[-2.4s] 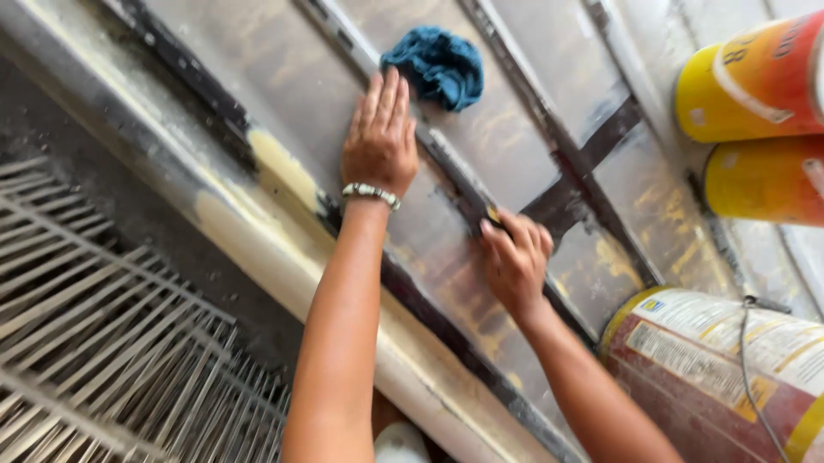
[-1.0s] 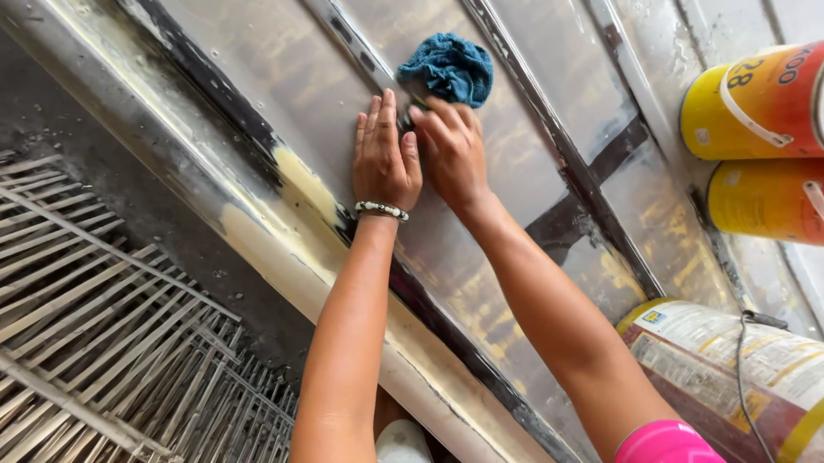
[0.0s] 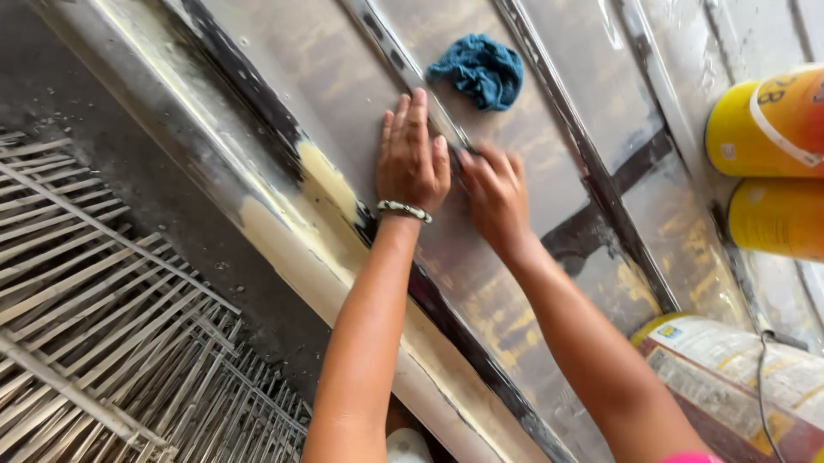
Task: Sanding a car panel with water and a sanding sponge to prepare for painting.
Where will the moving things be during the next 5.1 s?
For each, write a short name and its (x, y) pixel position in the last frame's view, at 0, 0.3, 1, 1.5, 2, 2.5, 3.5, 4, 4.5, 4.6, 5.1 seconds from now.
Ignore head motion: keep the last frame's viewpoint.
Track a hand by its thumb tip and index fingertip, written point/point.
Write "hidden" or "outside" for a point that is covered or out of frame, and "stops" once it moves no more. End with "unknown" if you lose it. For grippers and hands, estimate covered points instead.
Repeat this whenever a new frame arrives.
black sanding sponge: (469, 154) (485, 189) (454, 145) (472, 184) (492, 208) (518, 257) (498, 238) (493, 220) (491, 225) (455, 160) (441, 145)
left hand: (431, 137)/(409, 91) (433, 142)/(412, 94) (425, 145)/(407, 100) (437, 151)/(431, 112) (441, 152)/(437, 112) (436, 152)/(429, 107) (430, 150)/(419, 106) (425, 148)/(418, 105) stops
right hand: (466, 176)/(463, 162) (475, 195)/(476, 179) (433, 153)/(443, 150) (458, 189)/(484, 153) (482, 211)/(497, 186) (503, 248)/(520, 220) (482, 241)/(508, 232) (482, 221)/(502, 217) (479, 225)/(499, 217) (442, 163)/(467, 158) (429, 149)/(453, 134)

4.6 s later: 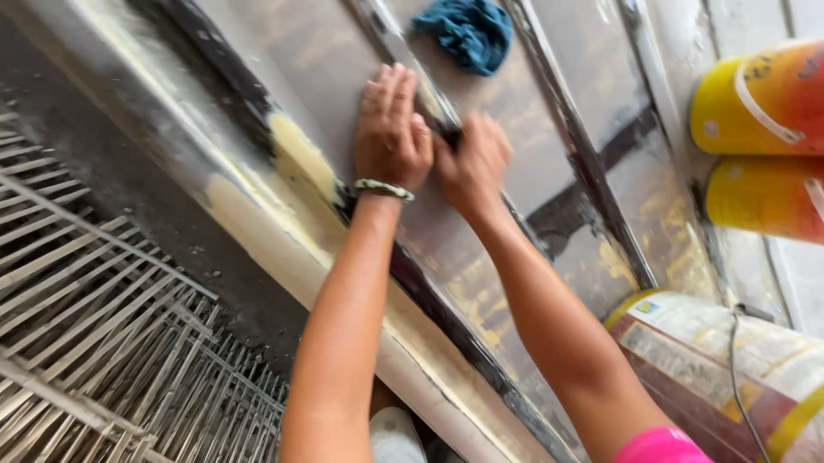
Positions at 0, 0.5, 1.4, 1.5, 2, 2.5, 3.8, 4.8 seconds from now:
black sanding sponge: (449, 136) (435, 120) (487, 214) (472, 187) (505, 245) (530, 286) (569, 340) (567, 340)
left hand: (415, 122)/(411, 75) (416, 122)/(412, 80) (458, 220)/(455, 177) (457, 216)/(449, 173) (457, 221)/(449, 173) (472, 224)/(458, 177) (535, 314)/(524, 270) (458, 332)/(435, 288)
right hand: (436, 140)/(462, 135) (422, 124)/(448, 108) (476, 221)/(501, 204) (466, 196)/(491, 181) (492, 240)/(517, 221) (526, 289)/(541, 261) (552, 335)/(591, 322) (553, 336)/(585, 319)

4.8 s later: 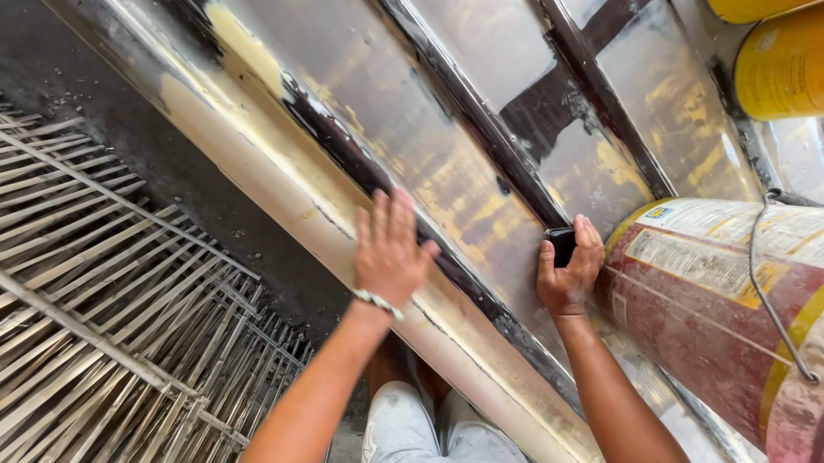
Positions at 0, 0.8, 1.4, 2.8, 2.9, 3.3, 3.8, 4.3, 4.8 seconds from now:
black sanding sponge: (561, 246) (558, 243) (481, 148) (453, 85) (449, 73) (397, 19) outside outside outside
left hand: (436, 240)/(407, 194) (442, 94)/(400, 37) (433, 88)/(397, 28) outside outside outside outside outside outside
right hand: (547, 244)/(579, 219) (549, 241)/(572, 215) (472, 153)/(476, 123) (446, 109)/(441, 70) (443, 97)/(436, 59) outside outside outside outside

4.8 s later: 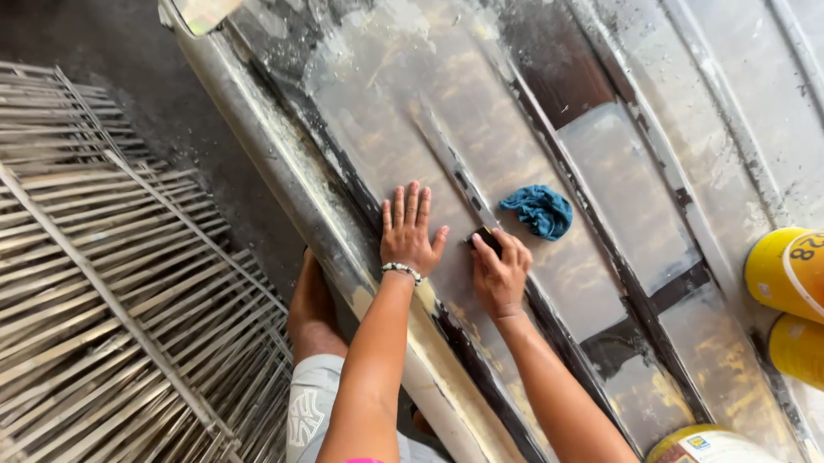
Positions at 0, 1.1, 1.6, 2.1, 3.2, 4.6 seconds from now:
black sanding sponge: (485, 242) (456, 285) (458, 296) (422, 214) (337, 83) (443, 222)
left hand: (445, 228)/(425, 188) (389, 164)/(384, 139) (389, 165)/(384, 140) (364, 177)/(352, 151) (355, 168)/(322, 142) (366, 154)/(346, 127)
right hand: (476, 254)/(476, 239) (444, 294)/(442, 281) (448, 300)/(445, 288) (412, 225)/(405, 210) (339, 99)/(326, 88) (435, 231)/(437, 223)

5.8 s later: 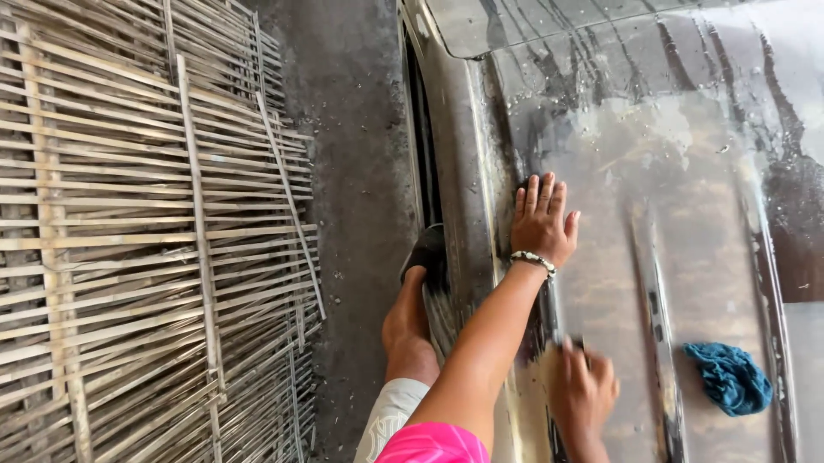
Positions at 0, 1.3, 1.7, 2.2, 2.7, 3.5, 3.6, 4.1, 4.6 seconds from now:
black sanding sponge: (572, 346) (564, 318) (564, 313) (565, 345) (545, 328) (542, 311) (549, 337) (576, 363) (577, 369)
left hand: (575, 211)/(560, 182) (575, 232)/(567, 191) (578, 231)/(571, 191) (577, 228)/(569, 191) (578, 230)/(567, 195) (579, 228)/(567, 194) (578, 233)/(565, 199) (578, 234)/(569, 195) (577, 233)/(573, 195)
right hand: (563, 355)/(567, 342) (546, 322)/(550, 313) (542, 315)/(548, 308) (545, 357)/(551, 345) (531, 346)/(532, 326) (525, 322)/(528, 307) (532, 348)/(532, 329) (551, 367)/(556, 355) (547, 372)/(555, 362)

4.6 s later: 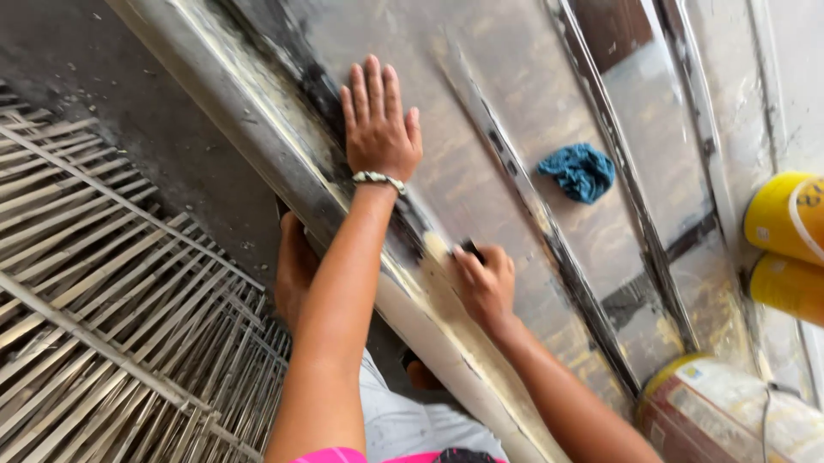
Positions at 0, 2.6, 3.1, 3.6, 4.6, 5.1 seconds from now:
black sanding sponge: (471, 252) (464, 161) (464, 161) (464, 161) (472, 140) (460, 103)
left hand: (412, 106)/(383, 64) (455, 158)/(461, 115) (461, 167)/(472, 123) (449, 188)/(454, 149) (434, 171)/(440, 136) (437, 176)/(438, 137)

